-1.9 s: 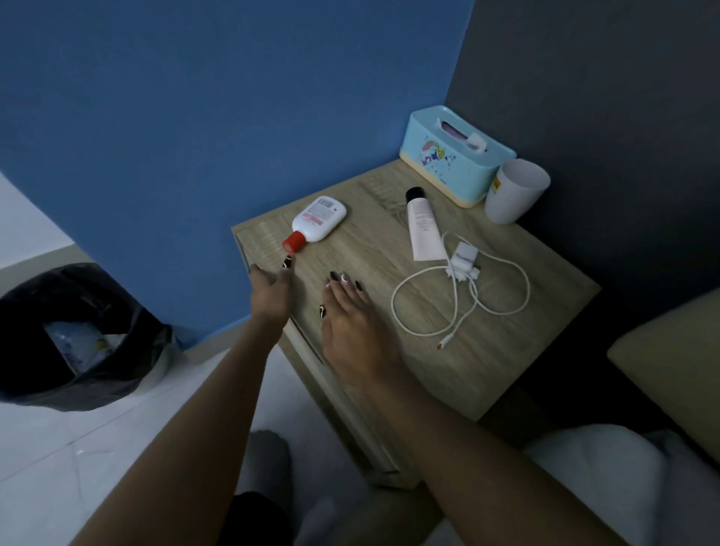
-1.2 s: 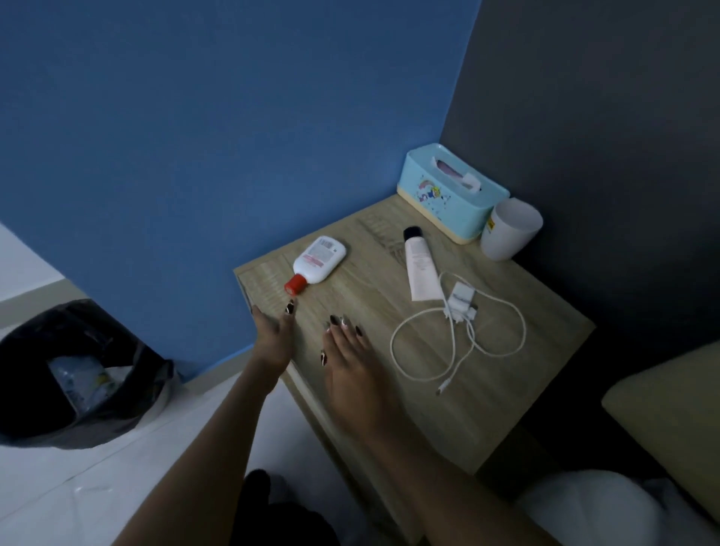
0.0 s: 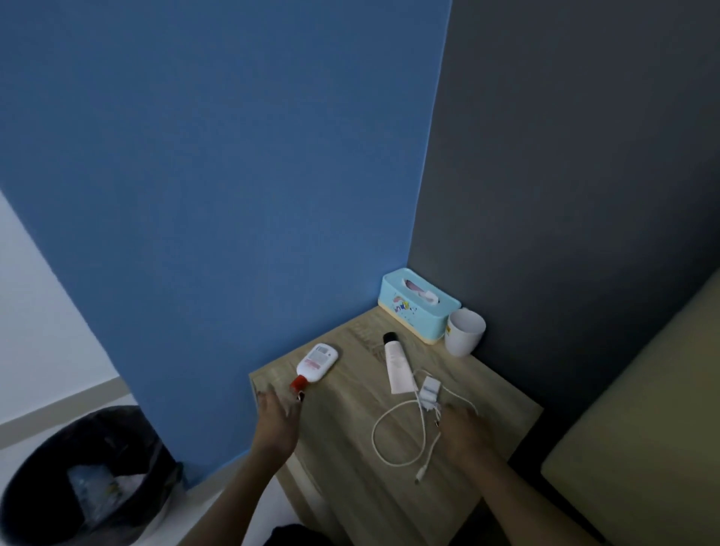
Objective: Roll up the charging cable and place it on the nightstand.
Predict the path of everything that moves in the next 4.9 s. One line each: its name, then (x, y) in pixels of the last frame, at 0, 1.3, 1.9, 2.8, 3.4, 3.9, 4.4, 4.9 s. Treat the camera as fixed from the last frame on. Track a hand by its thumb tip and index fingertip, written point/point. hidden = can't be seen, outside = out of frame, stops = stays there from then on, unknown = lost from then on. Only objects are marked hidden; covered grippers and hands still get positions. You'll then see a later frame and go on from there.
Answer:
white charging cable: (425, 426) (305, 262) (421, 143) (311, 216) (312, 138) (161, 78) (298, 125) outside
left hand: (300, 395)/(272, 383) (343, 148)/(370, 152) (360, 200)/(372, 264) (253, 201)/(265, 227) outside/(317, 2) (203, 118)/(224, 127) (303, 104)/(290, 163) outside
right hand: (446, 415)/(441, 424) (302, 323)/(293, 327) (455, 139)/(425, 168) (386, 191)/(371, 222) (326, 136)/(326, 178) (236, 202)/(236, 238) (329, 82)/(305, 89) (167, 166)/(150, 192)

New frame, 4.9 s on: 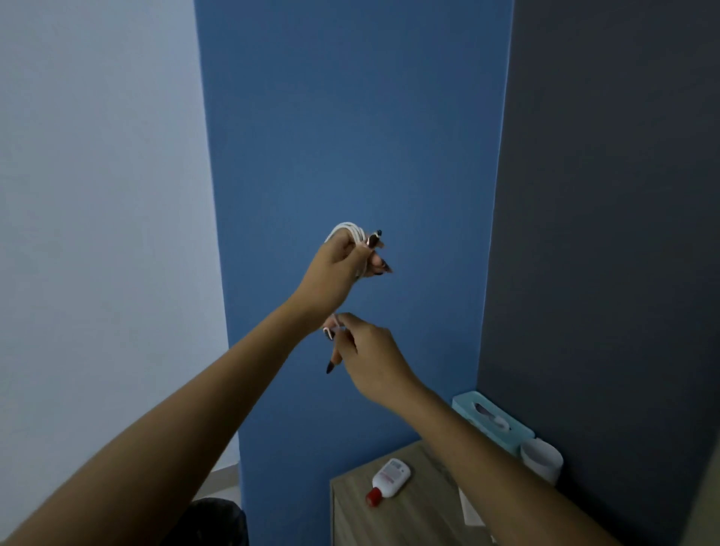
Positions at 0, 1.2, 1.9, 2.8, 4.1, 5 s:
white charging cable: (351, 239) (373, 326) (353, 332) (360, 341) (379, 370) (436, 384)
left hand: (365, 243)/(376, 251) (362, 291)/(363, 326) (351, 296)/(350, 331) (348, 299)/(353, 327) (371, 335)/(367, 356) (427, 354)/(429, 363)
right hand: (338, 326)/(327, 338) (380, 291)/(368, 297) (357, 317)/(351, 315) (345, 353)/(344, 308) (405, 352)/(397, 345) (452, 374)/(442, 369)

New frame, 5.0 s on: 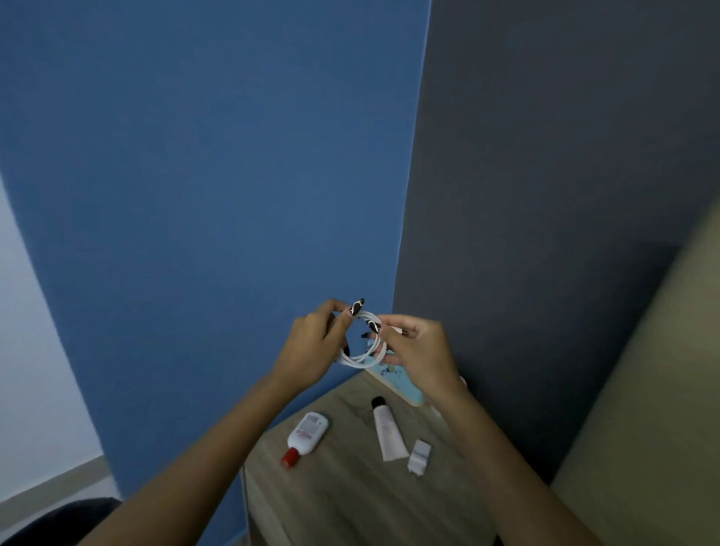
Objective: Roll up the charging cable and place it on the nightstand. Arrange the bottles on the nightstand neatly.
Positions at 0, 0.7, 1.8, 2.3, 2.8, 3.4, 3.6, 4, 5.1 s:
white charging cable: (362, 340) (489, 411) (496, 474) (491, 475) (492, 474) stops
white charger plug: (420, 457) hidden (457, 433) (460, 438) (462, 442) stops
left hand: (351, 306)/(353, 317) (438, 438)/(424, 417) (468, 440)/(450, 413) (465, 445)/(452, 420) (468, 445)/(452, 419) (465, 449)/(446, 422) (416, 464)/(414, 460) (331, 478)/(323, 483) (326, 430)/(312, 410)
right hand: (381, 327)/(370, 323) (507, 412)/(504, 403) (508, 476)/(505, 471) (503, 481)/(508, 471) (498, 480)/(508, 470) (491, 459)/(508, 464) (463, 479)/(477, 468) (389, 503)/(410, 491) (386, 430)/(391, 406)

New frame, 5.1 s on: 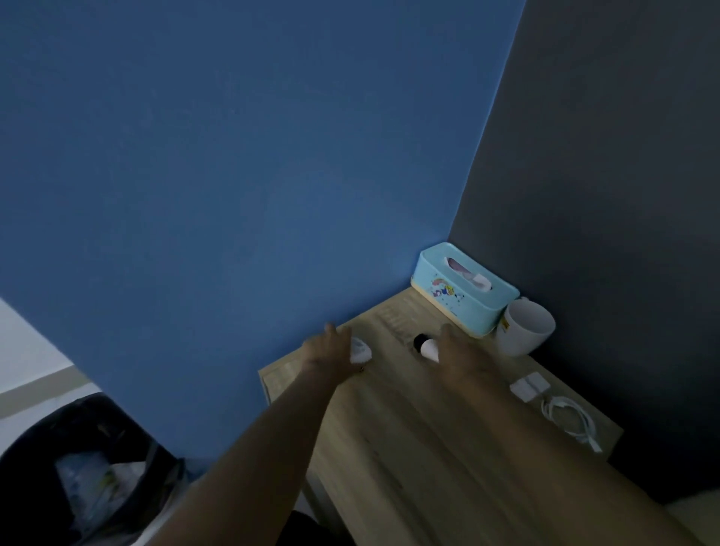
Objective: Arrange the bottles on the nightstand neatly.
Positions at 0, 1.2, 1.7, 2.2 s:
white bottle with red cap: (351, 352) (362, 345) (396, 306) (417, 290)
pale pink tube with black cap: (435, 351) (431, 331) (453, 313) (454, 309)
left hand: (362, 357)/(346, 330) (380, 365)/(338, 326) (406, 326)/(388, 298) (425, 312)/(406, 286)
right hand: (438, 363)/(445, 334) (413, 365)/(452, 344) (433, 330)/(453, 323) (440, 327)/(452, 322)

